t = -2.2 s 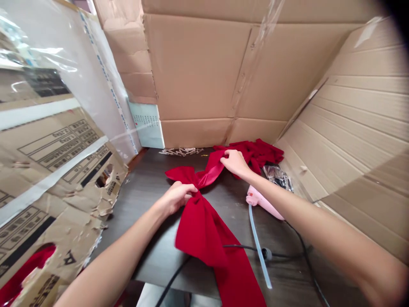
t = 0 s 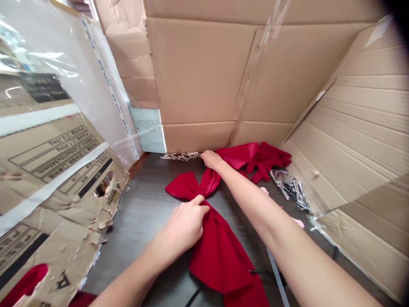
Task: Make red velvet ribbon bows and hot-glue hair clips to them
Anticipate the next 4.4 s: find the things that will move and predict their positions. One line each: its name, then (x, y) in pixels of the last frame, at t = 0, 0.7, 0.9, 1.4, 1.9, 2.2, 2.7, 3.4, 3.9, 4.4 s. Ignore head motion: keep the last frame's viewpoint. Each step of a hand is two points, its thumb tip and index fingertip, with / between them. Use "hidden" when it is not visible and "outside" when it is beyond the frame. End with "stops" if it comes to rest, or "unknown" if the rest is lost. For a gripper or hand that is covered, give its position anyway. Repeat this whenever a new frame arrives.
red velvet ribbon bow: (203, 202) (207, 200) (212, 222) stops
metal hair clip: hidden (227, 186) (230, 189) (235, 200) (236, 207) (235, 208) (220, 184) (210, 179) (220, 191) (223, 194)
pink hot glue gun: (272, 200) (272, 200) (272, 200) (272, 200) (272, 200) (272, 200) (271, 205) (296, 148) (264, 200) (266, 201)
left hand: (196, 215)/(207, 216) (198, 209)/(210, 210) (220, 200)/(219, 195) (238, 216)/(236, 186) (234, 222)/(238, 196) (230, 222)/(237, 201) (233, 197)/(220, 173) (224, 188)/(211, 170) (231, 205)/(220, 179) (232, 207)/(223, 183)
right hand: (200, 162)/(201, 158) (230, 189)/(230, 186) (235, 200)/(236, 195) (239, 209)/(245, 211) (236, 214)/(241, 215) (235, 218)/(238, 221) (285, 219)/(285, 219) (289, 157)/(280, 154) (258, 204)/(249, 208) (263, 206)/(254, 213)

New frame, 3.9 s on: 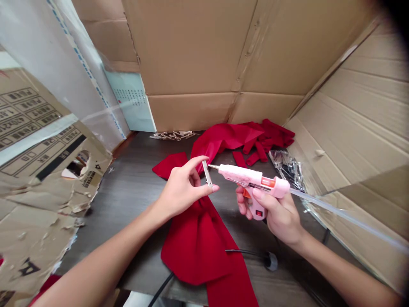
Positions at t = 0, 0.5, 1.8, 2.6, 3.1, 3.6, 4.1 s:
pink hot glue gun: (254, 185) (257, 186) (257, 187) (258, 188) (260, 190) stops
right hand: (248, 187)/(238, 192) (253, 190)/(242, 197) (251, 192)/(243, 200) (253, 193)/(246, 202) (254, 193)/(246, 203) (256, 195)/(247, 203) (256, 196)/(248, 205)

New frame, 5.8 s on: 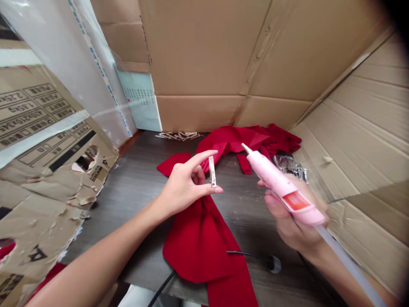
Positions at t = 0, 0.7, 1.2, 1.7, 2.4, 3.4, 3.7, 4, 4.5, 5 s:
red velvet ribbon bow: (197, 205) (197, 205) (197, 205) (197, 205) (197, 205) (197, 205) (197, 205) (196, 184) (207, 183) (219, 178)
metal hair clip: (212, 171) (215, 175) (213, 172) (213, 172) (205, 161) (242, 208) (243, 208) (245, 194) (235, 198) (244, 197)
pink hot glue gun: (284, 191) (273, 199) (272, 200) (270, 196) (264, 192) (277, 194) stops
left hand: (225, 192)/(217, 154) (227, 195)/(220, 158) (225, 191)/(217, 157) (225, 191)/(217, 156) (222, 180)/(207, 141) (252, 247)/(259, 187) (249, 243)/(256, 185) (194, 167)/(193, 173) (207, 185)/(204, 189) (221, 180)/(213, 182)
right hand: (266, 198)/(263, 188) (258, 207)/(258, 212) (257, 208)/(258, 213) (256, 201)/(260, 211) (272, 202)/(271, 200) (242, 219)/(235, 216) (242, 215)/(238, 216) (244, 199)/(239, 199) (234, 204)/(232, 204) (241, 204)/(235, 200)

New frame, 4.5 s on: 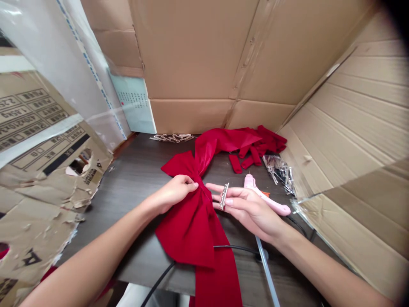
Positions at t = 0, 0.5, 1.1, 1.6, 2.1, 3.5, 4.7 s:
red velvet ribbon bow: (199, 183) (207, 178) (223, 198) (223, 200) (220, 197) (220, 205) (219, 203)
metal hair clip: (224, 196) (232, 195) (233, 199) (231, 202) (229, 201) (228, 207) (227, 206)
left hand: (200, 185)/(197, 189) (212, 180)/(205, 182) (231, 206)/(222, 204) (231, 208)/(220, 205) (229, 203)/(226, 200) (226, 212)/(219, 212) (229, 209)/(227, 204)
right hand: (223, 202)/(222, 202) (229, 201)/(224, 198) (230, 208)/(236, 208) (229, 210)/(234, 213) (239, 197)/(240, 191) (228, 229)/(219, 189) (227, 230)/(221, 193)

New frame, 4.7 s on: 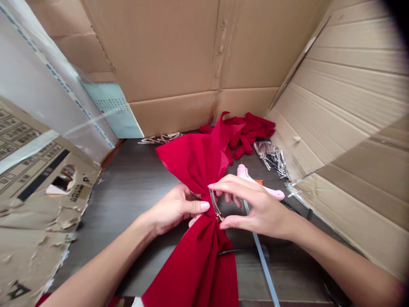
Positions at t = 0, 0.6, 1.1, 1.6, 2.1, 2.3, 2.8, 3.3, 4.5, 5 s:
red velvet ribbon bow: (208, 203) (209, 207) (209, 208) (208, 209) (215, 207) (210, 205) (211, 205) (209, 207) (211, 210) (211, 211)
metal hair clip: (215, 205) (217, 210) (215, 211) (216, 213) (220, 207) (214, 205) (213, 205) (212, 206) (214, 211) (214, 212)
left hand: (216, 208)/(217, 202) (217, 210)/(205, 220) (220, 213)/(209, 213) (217, 214)/(209, 215) (214, 209)/(215, 206) (211, 195)/(216, 200) (211, 198)/(214, 205) (212, 197)/(200, 209) (212, 192)/(201, 209) (213, 193)/(202, 210)
right hand: (219, 230)/(208, 192) (220, 232)/(210, 197) (221, 235)/(208, 197) (222, 240)/(209, 198) (247, 227)/(219, 174) (216, 207)/(218, 208) (209, 213)/(218, 216) (206, 212)/(216, 215) (207, 213)/(222, 225) (206, 219)/(231, 228)

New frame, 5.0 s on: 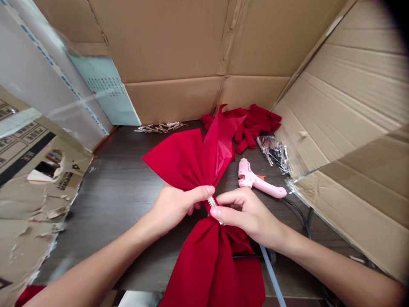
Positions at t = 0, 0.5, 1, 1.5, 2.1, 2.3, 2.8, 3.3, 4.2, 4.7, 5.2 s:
metal hair clip: (214, 206) (214, 206) (212, 200) (212, 203) (211, 204) (212, 205) (216, 215) (218, 201) (222, 206) stops
left hand: (214, 186)/(201, 203) (214, 187)/(199, 206) (212, 182)/(202, 200) (211, 183)/(202, 203) (210, 184)/(202, 202) (211, 184)/(202, 202) (217, 194)/(200, 210) (218, 205)/(211, 204) (221, 220)/(217, 195) (225, 223)/(227, 198) (218, 232)/(223, 209)
right hand: (206, 214)/(232, 223) (206, 214)/(230, 223) (210, 210)/(205, 219) (209, 213)/(211, 223) (207, 223)/(218, 228) (207, 222)/(210, 226) (222, 247)/(207, 233) (229, 221)/(203, 227) (233, 221)/(224, 235) (232, 219)/(226, 239) unknown

